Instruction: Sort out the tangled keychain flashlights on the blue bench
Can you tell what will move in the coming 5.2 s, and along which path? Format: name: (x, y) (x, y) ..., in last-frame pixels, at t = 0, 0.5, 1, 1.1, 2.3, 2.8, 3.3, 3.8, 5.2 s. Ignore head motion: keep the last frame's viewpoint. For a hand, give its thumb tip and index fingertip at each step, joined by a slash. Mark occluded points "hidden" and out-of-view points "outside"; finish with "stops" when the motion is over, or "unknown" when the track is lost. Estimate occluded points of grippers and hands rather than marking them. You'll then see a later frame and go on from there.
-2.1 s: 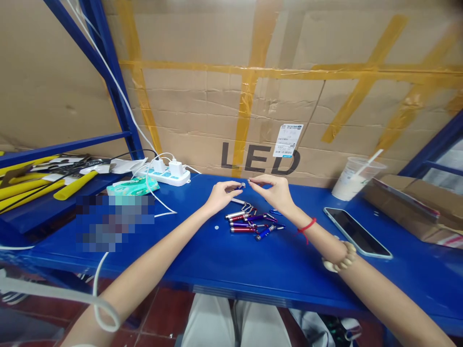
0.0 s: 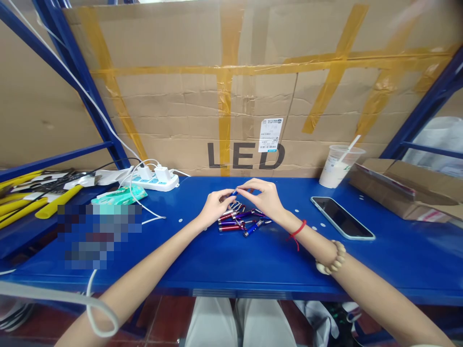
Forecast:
blue keychain flashlight: (230, 194) (228, 186) (222, 181) (226, 182) (237, 194) (237, 200) (239, 198) (230, 190) (228, 191)
left hand: (236, 196)/(240, 192) (231, 189)/(233, 189) (227, 181)/(228, 183) (230, 182)/(232, 186) (241, 194)/(246, 200) (241, 201)/(245, 202) (243, 199)/(246, 197) (235, 186)/(233, 195) (238, 194)/(229, 198)
right hand: (238, 189)/(237, 190) (260, 180)/(256, 174) (267, 190)/(264, 189) (263, 184)/(258, 179) (244, 192)/(244, 189) (243, 198)/(245, 201) (250, 191)/(248, 191) (259, 199)/(260, 203) (240, 206)/(235, 205)

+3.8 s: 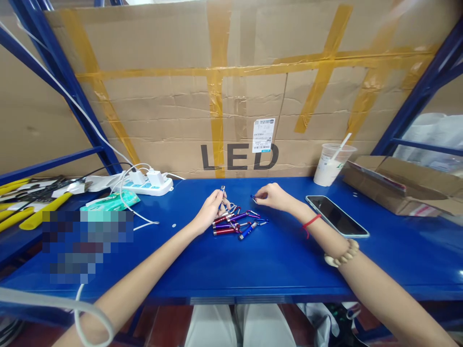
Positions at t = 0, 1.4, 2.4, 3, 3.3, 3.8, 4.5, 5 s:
blue keychain flashlight: (222, 193) (219, 194) (232, 196) (222, 201) (215, 203) (201, 205) stops
blue keychain flashlight: (246, 232) (246, 232) (246, 232) (246, 232) (246, 232) (246, 218) (247, 199) (240, 208)
red keychain flashlight: (224, 232) (224, 232) (224, 232) (224, 232) (224, 232) (214, 237) (209, 231) (209, 231)
silver keychain flashlight: hidden hidden hidden hidden (220, 203) (210, 199) stops
left hand: (228, 188)/(226, 198) (231, 196)/(223, 201) (235, 198)/(230, 210) (227, 201)/(228, 202) (218, 211)/(218, 203) (240, 221)/(238, 202) (236, 227)/(234, 198) (227, 180)/(243, 176)
right hand: (254, 200)/(255, 205) (233, 209)/(229, 208) (239, 197)/(233, 193) (240, 209)/(237, 196) (256, 234)/(244, 207) (237, 228)/(233, 217) (245, 203)/(238, 200) (243, 206)/(235, 208)

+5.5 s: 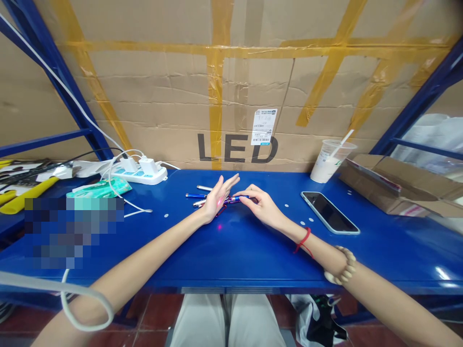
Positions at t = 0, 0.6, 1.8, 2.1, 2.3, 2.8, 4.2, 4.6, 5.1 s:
blue keychain flashlight: (237, 199) (236, 197) (238, 198) (239, 199) (240, 197) (249, 190) (262, 193) stops
red keychain flashlight: (201, 223) (201, 223) (201, 223) (201, 223) (201, 223) (201, 223) (198, 222) (210, 198) (228, 199)
right hand: (239, 196)/(232, 196) (240, 197)/(231, 191) (238, 201)/(230, 191) (238, 200)/(231, 196) (244, 196)/(235, 191) (252, 189)/(243, 189) (205, 220)/(204, 216) (209, 199)/(205, 199) (234, 197)/(227, 199)

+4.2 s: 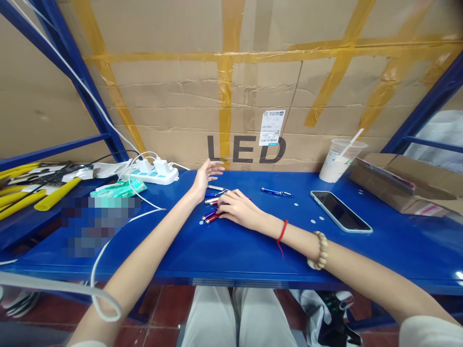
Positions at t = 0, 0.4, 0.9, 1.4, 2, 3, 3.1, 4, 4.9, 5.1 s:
red keychain flashlight: (213, 218) (225, 195) (240, 197) (246, 198) (246, 198) (246, 197) (246, 197) (291, 197) stops
purple keychain flashlight: (208, 216) (208, 216) (208, 216) (208, 216) (208, 216) (208, 216) (208, 216) (213, 213) (246, 199) (254, 196)
left hand: (208, 157)/(223, 164) (210, 157)/(220, 163) (228, 170)/(247, 173) (233, 175)/(251, 180) (234, 176)/(251, 181) (233, 176)/(251, 181) (233, 176)/(251, 182) (216, 213)/(215, 213) (249, 183)/(247, 180) (237, 177)/(240, 179)
right hand: (217, 217)/(216, 214) (222, 197)/(217, 197) (245, 195)/(238, 197) (245, 199)/(239, 198) (244, 201)/(239, 200) (248, 196)/(241, 196) (249, 196)/(241, 197) (245, 202)/(241, 190) (253, 190)/(247, 199) (250, 196)/(242, 194)

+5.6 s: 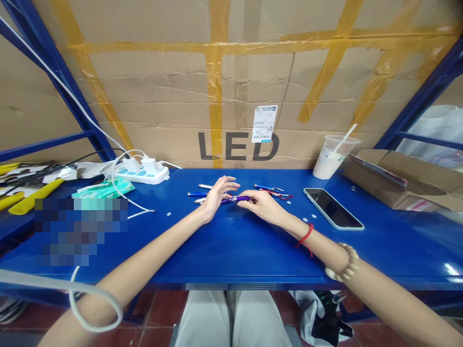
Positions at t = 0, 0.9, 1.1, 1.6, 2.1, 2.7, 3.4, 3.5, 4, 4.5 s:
purple keychain flashlight: (242, 199) (242, 199) (240, 198) (242, 198) (243, 198) (263, 192) (260, 210) (259, 207) (270, 204) (282, 202)
purple keychain flashlight: (224, 202) (224, 202) (224, 202) (224, 202) (224, 202) (224, 202) (234, 201) (235, 201) (243, 200) (242, 201)
left hand: (225, 174)/(236, 180) (226, 174)/(238, 182) (223, 173)/(237, 180) (225, 172)/(242, 181) (224, 171)/(244, 179) (230, 200)/(229, 199) (244, 205)/(241, 195) (248, 207)/(245, 201) (253, 207)/(252, 203) (241, 195)/(242, 208)
right hand: (236, 202)/(234, 201) (236, 203)/(232, 201) (238, 200)/(231, 199) (238, 199)/(233, 198) (237, 198)/(237, 205) (262, 193)/(264, 193) (247, 186)/(243, 190) (246, 185)/(241, 187) (252, 176)/(248, 175) (238, 199)/(233, 204)

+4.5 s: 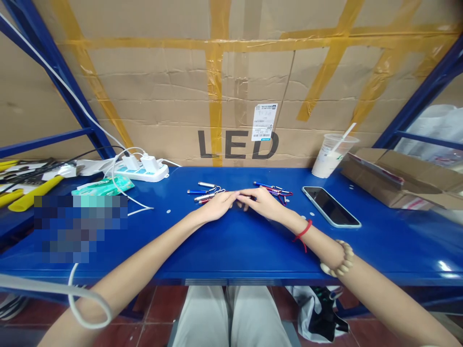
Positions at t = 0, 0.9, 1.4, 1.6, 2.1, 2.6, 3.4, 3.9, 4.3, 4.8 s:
purple keychain flashlight: (241, 198) (241, 200) (242, 196) (241, 197) (242, 193) (242, 193) (243, 194) (264, 190) (274, 196) (274, 196)
red keychain flashlight: (205, 200) (205, 200) (205, 200) (205, 200) (205, 200) (205, 200) (205, 200) (213, 200) (236, 198) (236, 194)
left hand: (240, 193)/(241, 206) (225, 177)/(236, 181) (227, 178)/(237, 182) (227, 178)/(237, 181) (226, 177)/(236, 181) (227, 177)/(237, 181) (222, 174)/(235, 179) (215, 200)/(214, 200) (240, 200)/(237, 194) (234, 181)/(236, 178)
right hand: (237, 197)/(232, 202) (235, 202)/(230, 196) (235, 198)/(232, 197) (235, 198)/(233, 198) (237, 194)/(232, 193) (237, 194)/(233, 193) (237, 193)/(234, 195) (261, 190)/(257, 187) (235, 199)/(228, 198) (237, 194)/(235, 201)

